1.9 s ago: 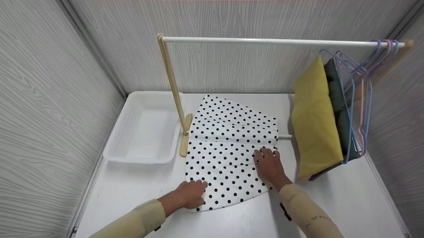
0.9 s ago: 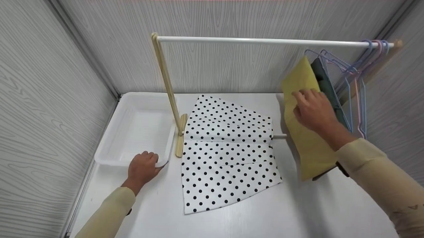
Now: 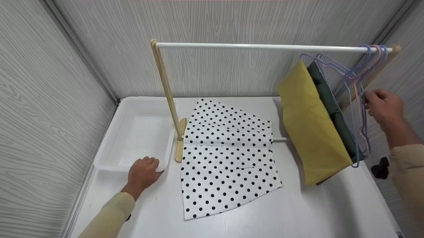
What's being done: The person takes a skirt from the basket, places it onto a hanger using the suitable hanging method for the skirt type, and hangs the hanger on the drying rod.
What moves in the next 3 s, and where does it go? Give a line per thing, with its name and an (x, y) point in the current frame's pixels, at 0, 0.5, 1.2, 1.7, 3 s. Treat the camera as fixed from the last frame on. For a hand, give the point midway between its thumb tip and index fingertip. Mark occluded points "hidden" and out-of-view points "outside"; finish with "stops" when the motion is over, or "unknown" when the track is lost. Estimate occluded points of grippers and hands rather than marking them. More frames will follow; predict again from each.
light blue wire hanger: (364, 102) (374, 94) (334, 101) (281, 124) (231, 150)
right hand: (359, 89) (367, 85) (330, 92) (258, 124) (226, 150)

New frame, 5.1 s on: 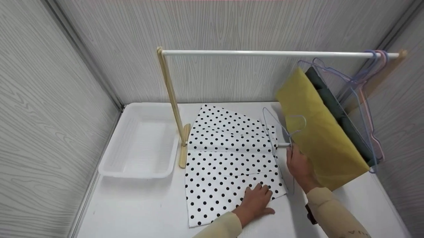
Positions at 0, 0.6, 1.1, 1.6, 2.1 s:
white polka-dot skirt: (231, 164) (231, 163) (229, 159) (225, 157) (226, 156)
light blue wire hanger: hidden (291, 144) (292, 143) (281, 144) (272, 140)

